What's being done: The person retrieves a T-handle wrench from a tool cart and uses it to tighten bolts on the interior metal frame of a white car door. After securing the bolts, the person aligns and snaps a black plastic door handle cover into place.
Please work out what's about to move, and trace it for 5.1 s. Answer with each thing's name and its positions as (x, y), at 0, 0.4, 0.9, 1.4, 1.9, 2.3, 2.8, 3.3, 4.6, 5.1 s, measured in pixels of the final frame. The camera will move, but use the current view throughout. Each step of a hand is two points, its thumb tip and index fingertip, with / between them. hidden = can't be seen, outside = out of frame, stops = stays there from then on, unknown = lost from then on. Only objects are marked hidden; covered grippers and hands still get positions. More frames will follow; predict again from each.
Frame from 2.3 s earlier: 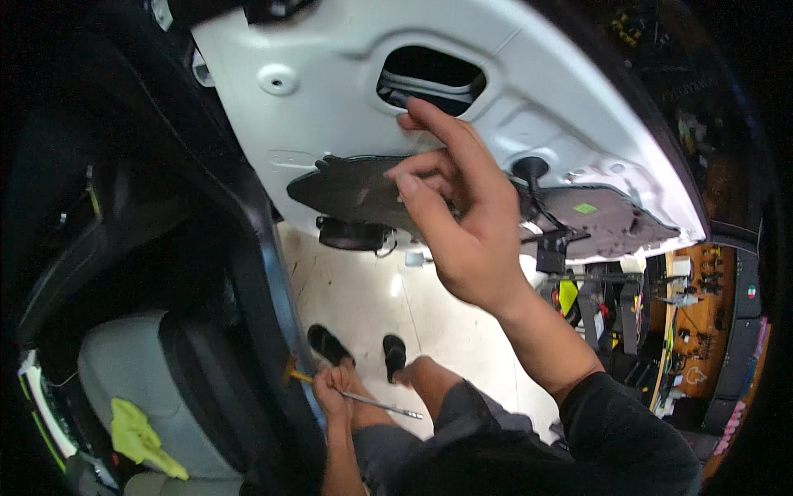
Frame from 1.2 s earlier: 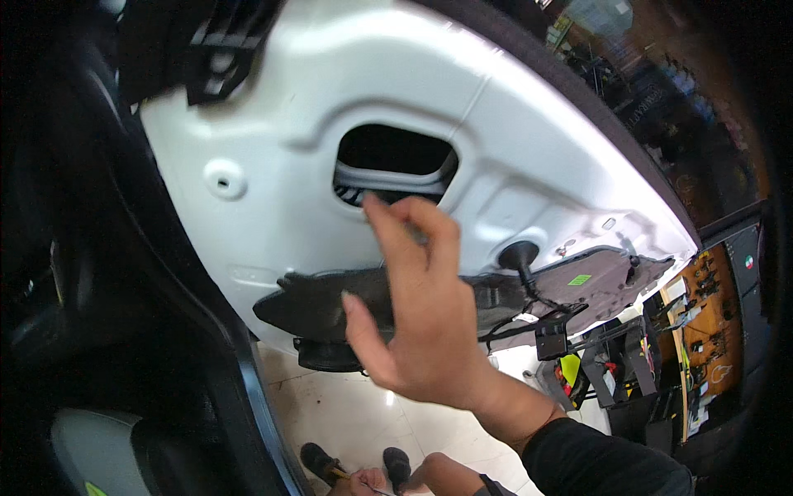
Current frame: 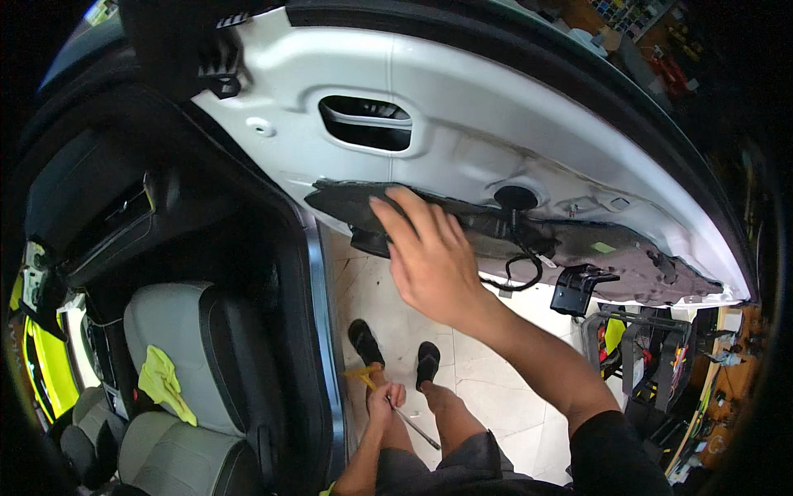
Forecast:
yellow T-handle wrench: (392, 407) (348, 389) (318, 386) (530, 402) (686, 384) (630, 418) stops
black rolling tool cart: (638, 366) (638, 366) (638, 366) (638, 366) (638, 366) (638, 366) (631, 372) (656, 367) (603, 414) (607, 412)
small clear yellowish jar: hidden hidden hidden hidden hidden hidden hidden (672, 404) (672, 404) (642, 423)
left hand: (387, 380)/(388, 402) (328, 361)/(339, 390) (280, 360)/(297, 394) (561, 420)/(530, 438) (579, 405)/(577, 412) (648, 357)/(649, 355) (652, 353)/(658, 344) (656, 366)/(661, 362) (618, 424)/(617, 421) (638, 440)/(636, 436)
right hand: (396, 256)/(385, 201) (370, 228)/(358, 192) (349, 303)/(345, 225) (561, 443)/(551, 445) (673, 405)/(671, 405) (674, 377)/(677, 369) (684, 429)/(684, 422) (662, 404)/(666, 400) (646, 393)/(656, 380) (645, 437)/(656, 424)

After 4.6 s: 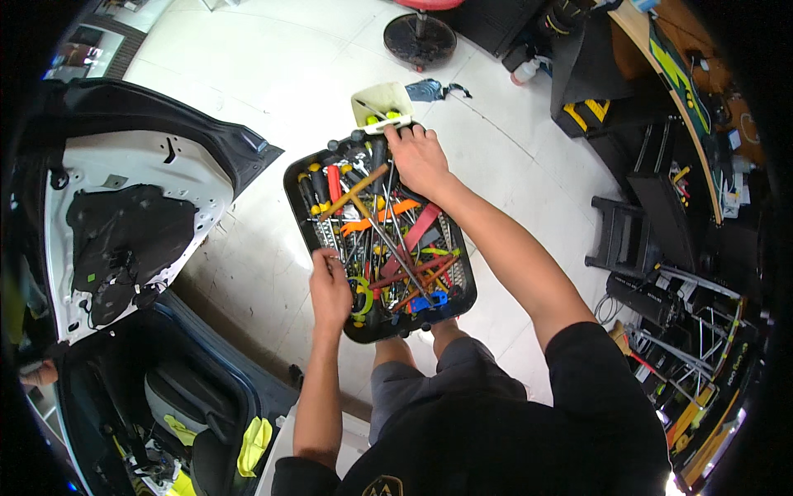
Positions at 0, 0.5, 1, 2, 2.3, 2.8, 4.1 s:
black rolling tool cart: (380, 238) (396, 219) stops
small clear yellowish jar: (357, 295) (432, 207) (379, 229) (290, 270) (370, 231) (372, 239) hidden
dark grey door moisture barrier sheet: (126, 238) (126, 238) (126, 238) (126, 238) (126, 238) (126, 238) (132, 259)
left hand: (333, 260)/(333, 256) (358, 268)/(358, 262) (382, 291)/(374, 279) (220, 407)/(202, 389) (200, 403)/(188, 385) (192, 381)/(182, 362) (114, 296)/(120, 291)
right hand: (405, 160)/(395, 134) (435, 233)/(433, 194) (378, 300)/(380, 247) (276, 291)/(284, 265) (349, 231)/(381, 221) (363, 246)/(380, 231) (112, 321)/(115, 315)

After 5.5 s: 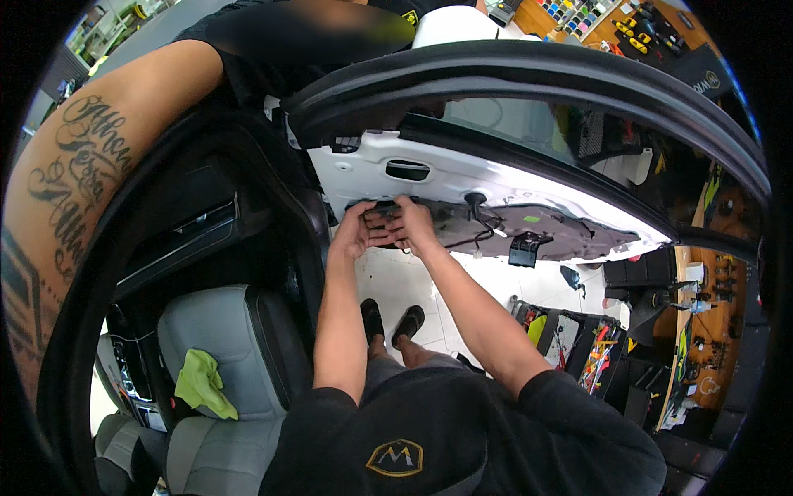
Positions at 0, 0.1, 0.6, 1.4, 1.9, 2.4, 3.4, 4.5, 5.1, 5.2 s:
dark grey door moisture barrier sheet: (496, 231) (498, 231) (496, 235) (479, 235) (462, 195) (462, 207) (457, 206) (491, 212) (477, 221) (477, 221)
left hand: (371, 202)/(384, 213) (367, 199)/(386, 210) (383, 243)/(388, 245) (400, 270)/(407, 265) (420, 257)/(422, 250) (386, 259)/(403, 263) (382, 146)/(372, 134) (372, 115)/(362, 104) (383, 128)/(374, 118) (386, 131)/(377, 122)
right hand: (398, 203)/(394, 217) (403, 200)/(396, 213) (417, 246)/(415, 258) (413, 280)/(401, 256) (416, 261)/(414, 249) (419, 254)/(426, 239) (423, 243)/(422, 234) (421, 237)/(420, 233) stops

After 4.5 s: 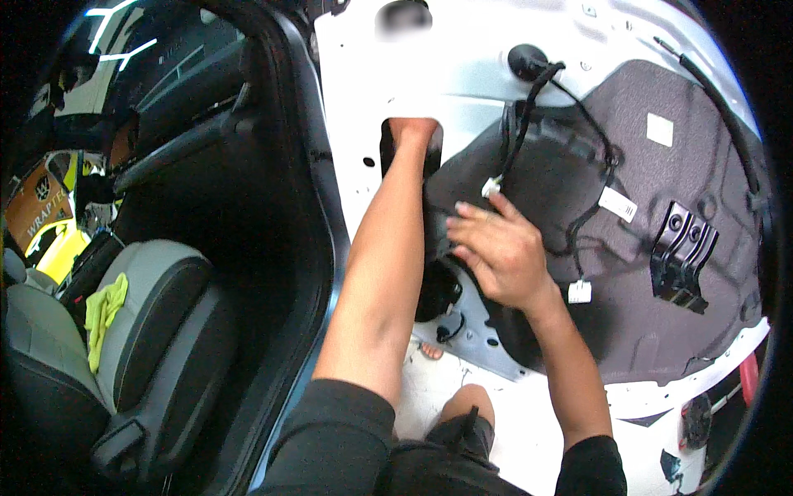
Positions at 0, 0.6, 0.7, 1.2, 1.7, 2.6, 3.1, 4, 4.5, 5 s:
dark grey door moisture barrier sheet: (601, 223) (569, 245) (566, 244) (567, 249) (569, 241) (535, 218) (550, 225) (590, 236) stops
cable with white plug connector: (492, 187) (488, 193) (490, 195) (485, 194) (481, 191) (508, 188) (510, 193) (433, 172) stops
left hand: (426, 94)/(418, 89) (432, 95)/(425, 91) (433, 95)/(427, 93) (434, 104)/(430, 104) (437, 112)/(435, 115) (448, 130)/(450, 135) (442, 113)/(448, 117) (463, 133)/(465, 140) (462, 130)/(462, 133) (444, 119)/(454, 123)
right hand: (464, 250)/(462, 237) (466, 245)/(464, 235) (468, 243)/(467, 233) (469, 241)/(464, 234) (471, 244)/(467, 235) (481, 260)/(489, 248) (483, 257)/(485, 242) (418, 172)/(431, 180) (431, 119)/(437, 123) (435, 106)/(439, 101)

